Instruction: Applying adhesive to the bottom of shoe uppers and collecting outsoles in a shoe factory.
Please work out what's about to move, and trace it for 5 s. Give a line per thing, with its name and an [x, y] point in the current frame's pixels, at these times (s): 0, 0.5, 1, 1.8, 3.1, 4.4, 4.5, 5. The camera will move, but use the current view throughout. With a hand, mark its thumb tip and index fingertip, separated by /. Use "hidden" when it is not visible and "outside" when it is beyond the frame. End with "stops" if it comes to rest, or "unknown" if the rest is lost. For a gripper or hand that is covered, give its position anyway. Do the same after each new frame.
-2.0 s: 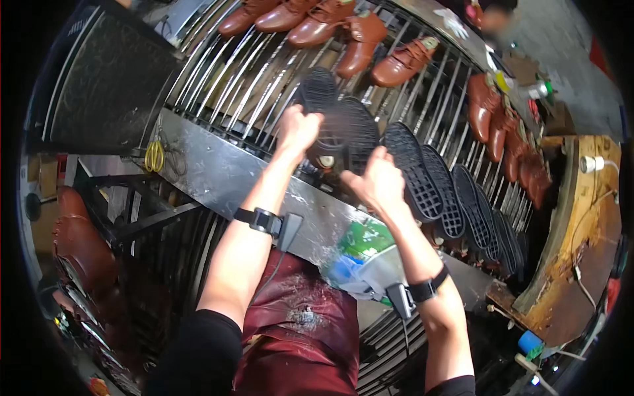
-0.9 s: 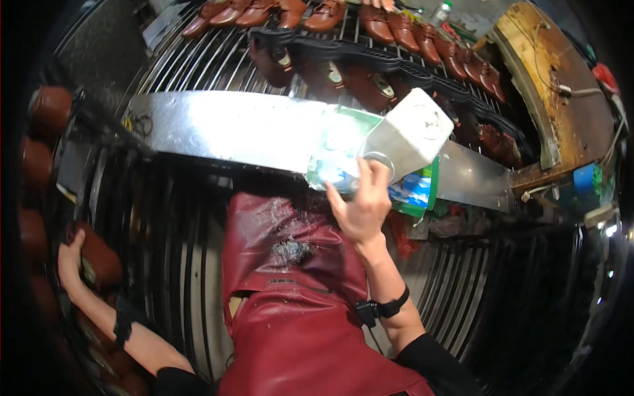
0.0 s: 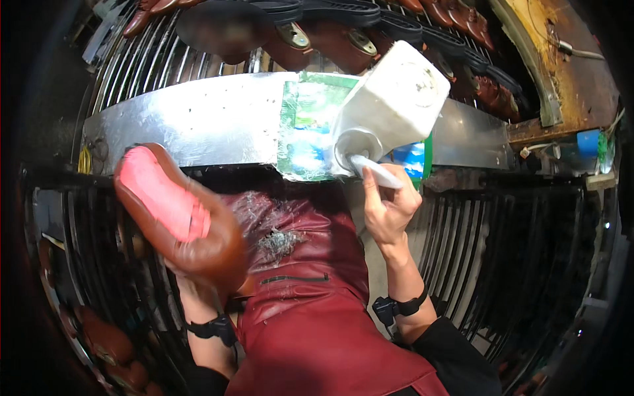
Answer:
white-handled glue brush: [374, 170] [398, 194] [272, 163] [281, 230] [290, 100] [327, 224] [315, 258] [321, 261]
brown leather shoe upper: [183, 218] [227, 201] [211, 175] [219, 197] [213, 88] [255, 197] [247, 192] [233, 192]
left hand: [183, 179]/[153, 153] [191, 192]/[188, 168] [208, 200]/[202, 202] [208, 188]/[199, 188] [207, 142]/[195, 92] [220, 210]/[230, 176] [213, 197]/[225, 166] [197, 170]/[216, 152]
right hand: [373, 169]/[379, 169] [394, 194]/[398, 195] [272, 161]/[272, 154] [279, 239]/[278, 227] [283, 120]/[279, 96] [338, 217]/[332, 216] [314, 260]/[315, 250] [318, 271]/[320, 250]

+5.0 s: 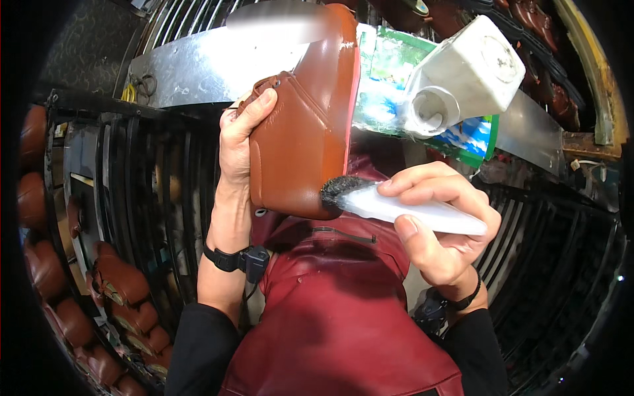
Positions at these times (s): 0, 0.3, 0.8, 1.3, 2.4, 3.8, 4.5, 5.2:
white-handled glue brush: [404, 207] [438, 206] [469, 221] [476, 112] [415, 81] [454, 119] [458, 145] [362, 111]
brown leather shoe upper: [305, 124] [311, 120] [321, 117] [322, 115] [252, 88] outside stops
brown leather shoe upper: hidden hidden hidden hidden hidden hidden [159, 208] [294, 143]
left hand: [268, 94]/[291, 82] [273, 88]/[300, 78] [283, 86]/[311, 74] [300, 114]/[308, 92] [228, 99]/[210, 89] [155, 179]/[135, 178] [141, 245]/[138, 211] [288, 152]/[279, 134]
right hand: [395, 220]/[405, 195] [429, 233]/[440, 192] [442, 251]/[464, 205] [468, 125]/[460, 92] [265, 177]/[291, 108] [446, 116]/[448, 112] [449, 149]/[456, 149] [372, 123]/[369, 113]

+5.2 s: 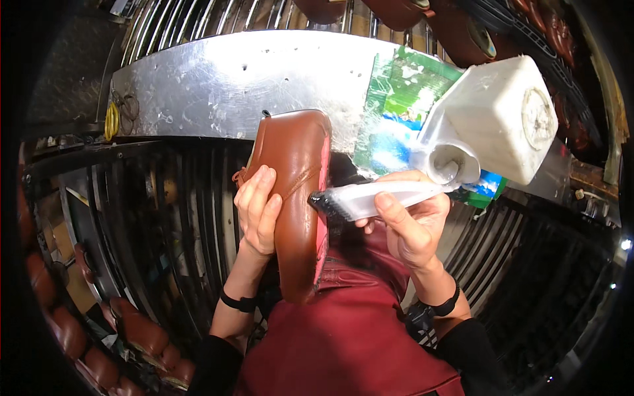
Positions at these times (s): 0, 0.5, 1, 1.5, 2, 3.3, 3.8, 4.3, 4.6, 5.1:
white-handled glue brush: [374, 198] [371, 152] [365, 339] [389, 344] [459, 182] [438, 258] [383, 332] [414, 359] [456, 168] [473, 182]
brown leather shoe upper: [294, 198] [297, 202] [302, 206] [314, 193] [307, 91] [324, 221] [306, 202] [307, 192] [310, 187] outside
left hand: [287, 202]/[276, 193] [286, 200]/[279, 189] [294, 198]/[282, 174] [304, 180]/[289, 141] [305, 140]/[294, 60] [275, 238]/[301, 189] [262, 188]/[282, 162] [248, 161]/[284, 145] [254, 163]/[296, 142] outside
right hand: [383, 196]/[380, 181] [374, 148]/[368, 143] [372, 330]/[366, 311] [388, 337]/[394, 311] [426, 189]/[437, 154] [450, 244]/[438, 240] [374, 318]/[378, 308] [404, 344]/[418, 317] [471, 172]/[463, 155] [490, 182]/[470, 179]

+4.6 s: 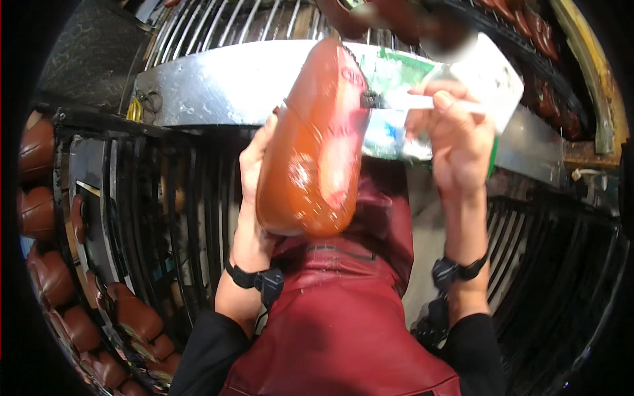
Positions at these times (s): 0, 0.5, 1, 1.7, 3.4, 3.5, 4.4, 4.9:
white-handled glue brush: [416, 102] [441, 135] [448, 133] [454, 159] [365, 272] [371, 262] [408, 96] [444, 153]
brown leather shoe upper: [312, 147] [286, 8] [317, 8] stops
brown leather shoe upper: hidden hidden hidden [134, 301] [309, 177] [309, 178] [314, 88] [302, 160]
left hand: [269, 122]/[301, 109] outside [245, 89]/[227, 89] [142, 315]/[129, 298] [294, 162]/[294, 144] [295, 162]/[295, 144] [286, 114]/[292, 54] [280, 171]/[272, 133]
right hand: [433, 109]/[425, 100] [464, 135]/[447, 137] [473, 133]/[457, 124] [454, 152]/[455, 148] [361, 273]/[360, 263] [366, 271]/[364, 261] [398, 116]/[398, 85] [443, 146]/[443, 145]

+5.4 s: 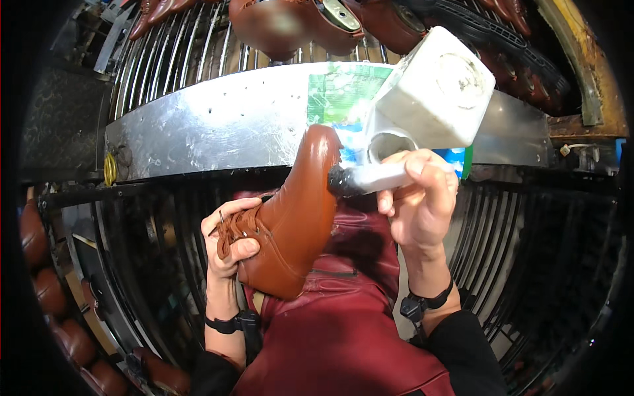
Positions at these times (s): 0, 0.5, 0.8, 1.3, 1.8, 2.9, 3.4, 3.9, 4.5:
white-handled glue brush: [374, 178] [333, 296] [336, 285] [359, 297] [362, 166] [386, 173] [409, 166] [372, 177] [305, 129]
brown leather shoe upper: [290, 218] [272, 208] [261, 208] [267, 200] [247, 170] [255, 36] stops
brown leather shoe upper: hidden hidden hidden hidden hidden [181, 386] [158, 339] [260, 208] [256, 206]
left hand: [256, 246]/[254, 200] [234, 201]/[245, 177] [224, 191]/[240, 178] [232, 191]/[248, 168] [207, 154]/[215, 139] [162, 387]/[165, 391] [167, 360]/[154, 346] [243, 202]/[238, 189] [247, 202]/[240, 192]
right hand: [419, 162]/[401, 172] [329, 300]/[333, 289] [332, 287]/[335, 273] [350, 321]/[352, 281] [354, 157]/[344, 161] [401, 164]/[391, 153] [400, 159]/[409, 153] [392, 162]/[376, 165] [302, 117]/[300, 125]

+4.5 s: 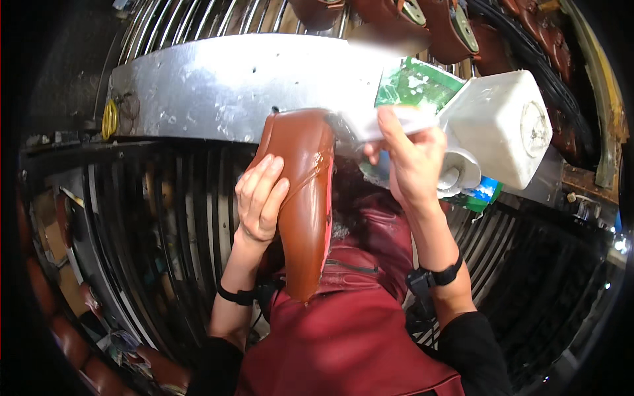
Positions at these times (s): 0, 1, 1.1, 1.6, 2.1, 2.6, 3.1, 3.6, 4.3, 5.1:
white-handled glue brush: [381, 125] [420, 298] [427, 301] [435, 139] [462, 189] [449, 209] [385, 328] [428, 311] [444, 124] [462, 164]
brown leather shoe upper: [300, 196] [328, 190] [332, 184] [312, 70] [319, 184] [342, 220] [328, 214] [319, 195] [316, 158] outside
left hand: [286, 189]/[285, 178] [300, 165]/[303, 129] [302, 157]/[308, 117] [294, 136]/[291, 54] [288, 215]/[278, 168] [295, 247]/[303, 193] [287, 212]/[303, 177] [271, 167]/[297, 149] [280, 165]/[289, 123] outside
right hand: [384, 112]/[375, 118] [422, 310]/[421, 290] [421, 319]/[425, 295] [423, 153]/[430, 131] [467, 183]/[459, 178] [487, 205]/[472, 204] [381, 331]/[383, 323] [414, 317]/[429, 302] [464, 120]/[450, 104] [492, 171]/[471, 166]

